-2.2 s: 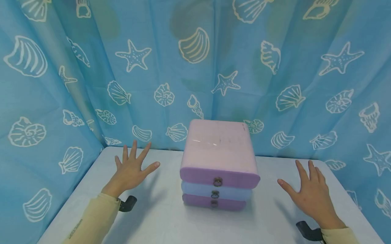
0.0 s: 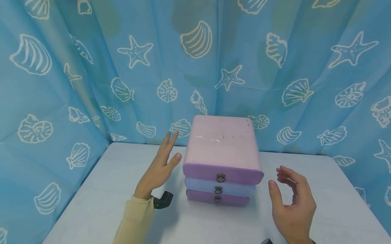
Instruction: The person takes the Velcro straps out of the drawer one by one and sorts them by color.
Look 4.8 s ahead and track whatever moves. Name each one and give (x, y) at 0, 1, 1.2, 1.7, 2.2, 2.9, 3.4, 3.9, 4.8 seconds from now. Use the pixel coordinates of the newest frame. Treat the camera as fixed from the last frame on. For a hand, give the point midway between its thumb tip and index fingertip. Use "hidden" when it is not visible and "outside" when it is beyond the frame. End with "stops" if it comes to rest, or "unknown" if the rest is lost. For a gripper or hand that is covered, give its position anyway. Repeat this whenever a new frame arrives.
purple plastic drawer with ring pull: (222, 174) (222, 174) (222, 174) (223, 174) (222, 176) (222, 180) (222, 184) (222, 188) (221, 195)
left hand: (184, 140) (198, 142) (199, 142) (199, 144) stops
right hand: (276, 171) (228, 180) (223, 181) (223, 181) (224, 181) (224, 189) (223, 195) (223, 203) (224, 218)

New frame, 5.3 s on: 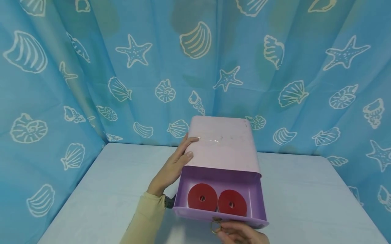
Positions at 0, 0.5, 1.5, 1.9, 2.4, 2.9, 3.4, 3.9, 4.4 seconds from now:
red Velcro strap roll: (232, 204) (232, 204) (232, 204) (232, 204) (232, 204) (233, 204) (233, 203) (234, 199) (240, 195)

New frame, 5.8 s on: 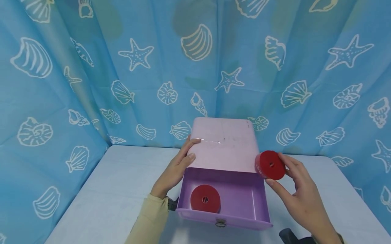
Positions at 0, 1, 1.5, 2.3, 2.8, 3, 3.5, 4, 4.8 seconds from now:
red Velcro strap roll: (270, 165) (276, 161) (276, 162) (274, 166) (274, 169) (274, 171) (273, 174) (272, 177) (273, 178)
right hand: (271, 165) (278, 161) (277, 161) (275, 165) (275, 169) (274, 170) (273, 174) stops

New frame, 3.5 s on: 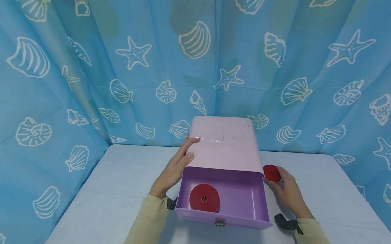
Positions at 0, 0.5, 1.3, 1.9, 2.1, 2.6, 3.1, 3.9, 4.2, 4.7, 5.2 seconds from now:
right hand: (274, 173) (273, 175) (272, 173) (274, 165) (273, 163) (270, 163) (263, 169) (245, 175) (237, 178) (220, 185) (211, 189)

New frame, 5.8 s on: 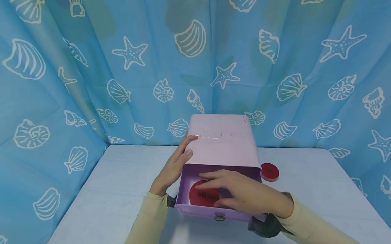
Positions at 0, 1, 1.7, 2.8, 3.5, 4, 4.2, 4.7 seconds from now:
red Velcro strap roll: (203, 195) (211, 194) (212, 191) (214, 185) (229, 177) (244, 169) (250, 167) (262, 164)
right hand: (208, 193) (217, 199) (217, 197) (215, 184) (230, 177) (246, 167) (251, 165) (263, 161)

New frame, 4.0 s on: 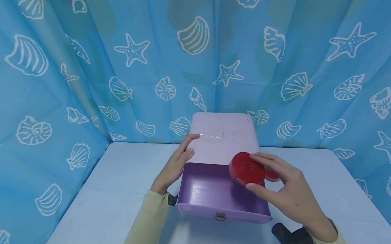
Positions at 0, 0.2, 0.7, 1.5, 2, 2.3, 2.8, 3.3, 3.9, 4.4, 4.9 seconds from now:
red Velcro strap roll: (247, 169) (252, 167) (265, 164) (280, 158) (286, 156) (289, 156) (292, 160) (295, 163) (296, 170) (294, 173) (293, 174)
right hand: (248, 167) (254, 165) (266, 162) (281, 156) (287, 154) (289, 155) (292, 158) (295, 163) (297, 168) (295, 171) (294, 172)

